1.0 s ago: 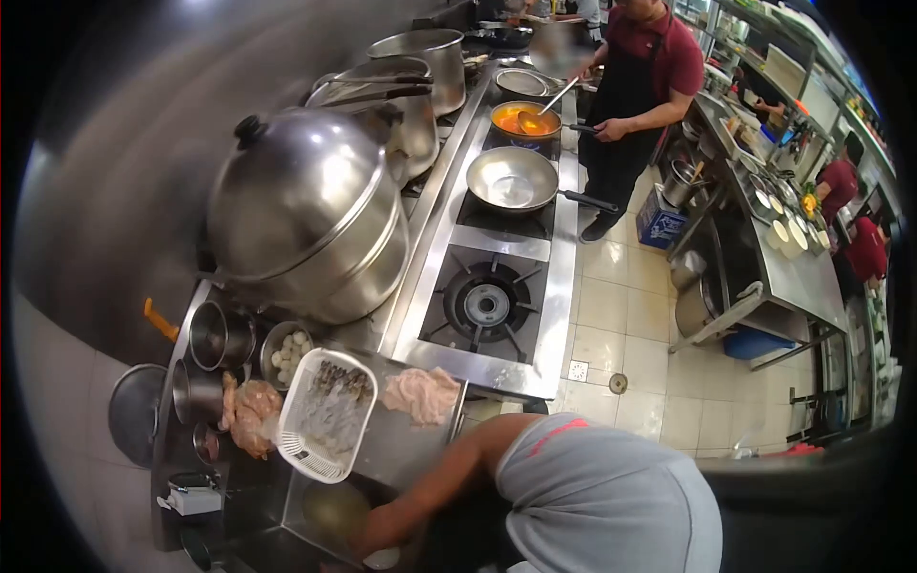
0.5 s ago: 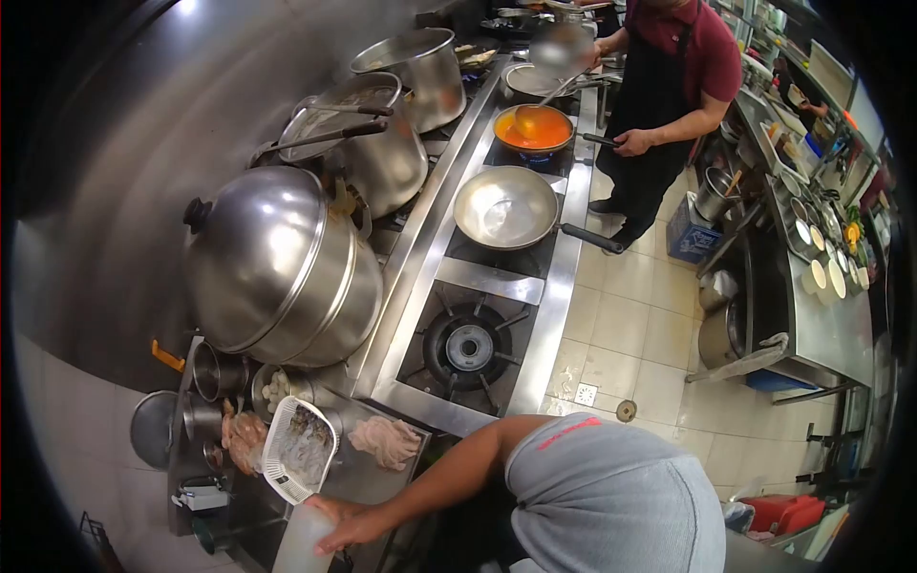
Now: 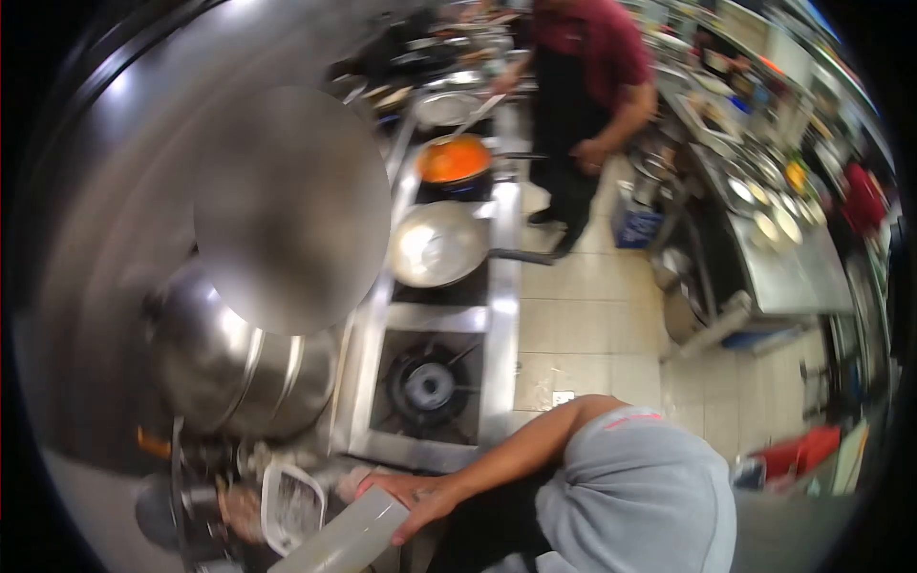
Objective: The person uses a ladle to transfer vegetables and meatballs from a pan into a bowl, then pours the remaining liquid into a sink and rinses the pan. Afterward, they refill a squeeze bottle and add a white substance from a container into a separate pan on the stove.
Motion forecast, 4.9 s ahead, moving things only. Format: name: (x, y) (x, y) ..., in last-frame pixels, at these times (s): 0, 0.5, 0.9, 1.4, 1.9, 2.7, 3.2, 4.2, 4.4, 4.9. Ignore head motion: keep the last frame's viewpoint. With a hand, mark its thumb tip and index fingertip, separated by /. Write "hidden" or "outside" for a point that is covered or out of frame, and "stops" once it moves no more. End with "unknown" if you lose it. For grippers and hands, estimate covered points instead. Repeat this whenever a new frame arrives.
translucent plastic squeeze bottle: (457, 499) (634, 299) (740, 255) (787, 259) (836, 315) hidden hidden hidden hidden hidden

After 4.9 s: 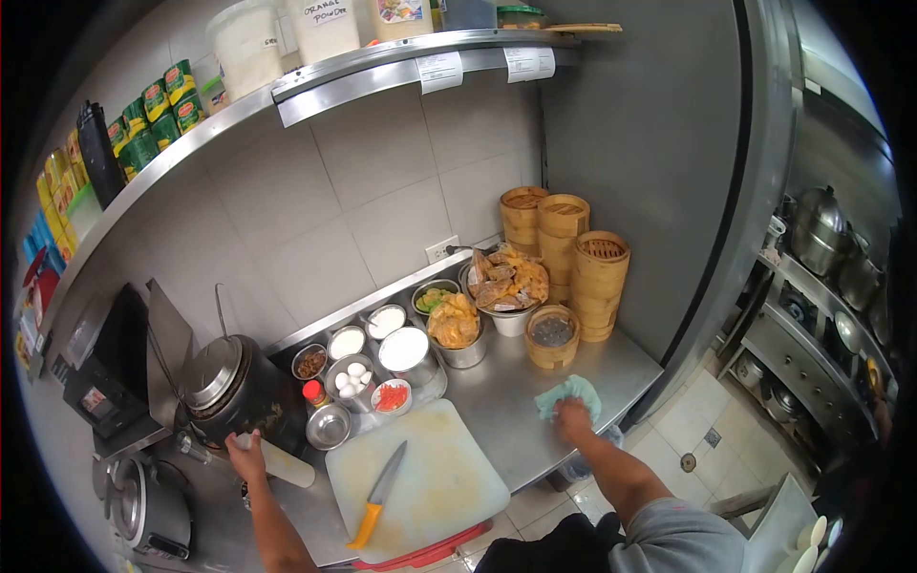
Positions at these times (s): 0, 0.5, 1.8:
translucent plastic squeeze bottle: (278, 461) (321, 458) hidden
left hand: (253, 431)/(234, 431) (378, 426)/(354, 421) (729, 367)/(723, 369)
right hand: (552, 417)/(556, 403) (611, 428)/(608, 427) (802, 412)/(800, 422)

